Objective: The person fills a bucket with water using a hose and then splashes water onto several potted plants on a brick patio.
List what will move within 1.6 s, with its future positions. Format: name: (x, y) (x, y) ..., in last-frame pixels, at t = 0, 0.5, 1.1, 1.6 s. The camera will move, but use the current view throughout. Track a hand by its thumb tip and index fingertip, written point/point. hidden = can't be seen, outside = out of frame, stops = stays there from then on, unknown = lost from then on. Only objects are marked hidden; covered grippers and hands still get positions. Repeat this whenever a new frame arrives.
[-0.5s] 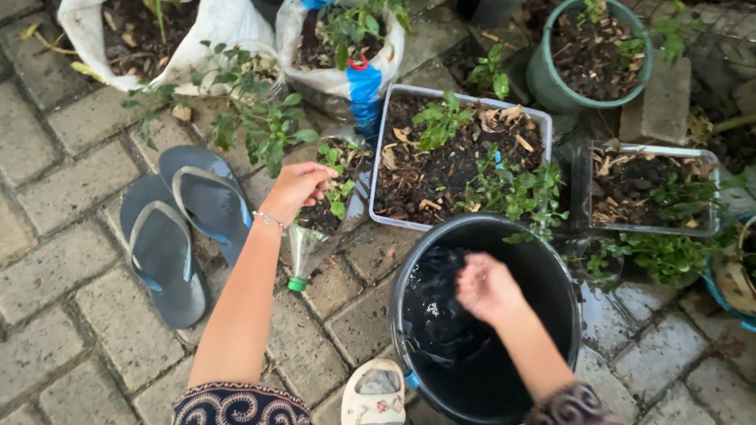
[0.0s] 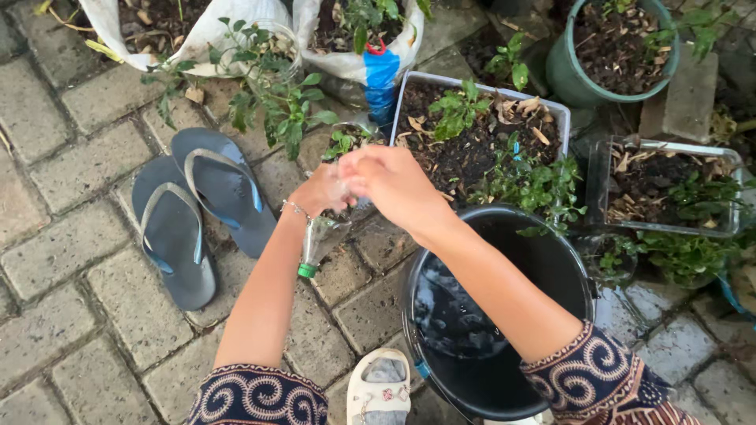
left hand: (360, 180)/(361, 184) (336, 194)/(337, 200) (329, 194)/(331, 207) (323, 196)/(327, 197)
right hand: (357, 159)/(341, 173) (466, 272)/(464, 289) (385, 193)/(372, 215) (444, 212)/(443, 243)

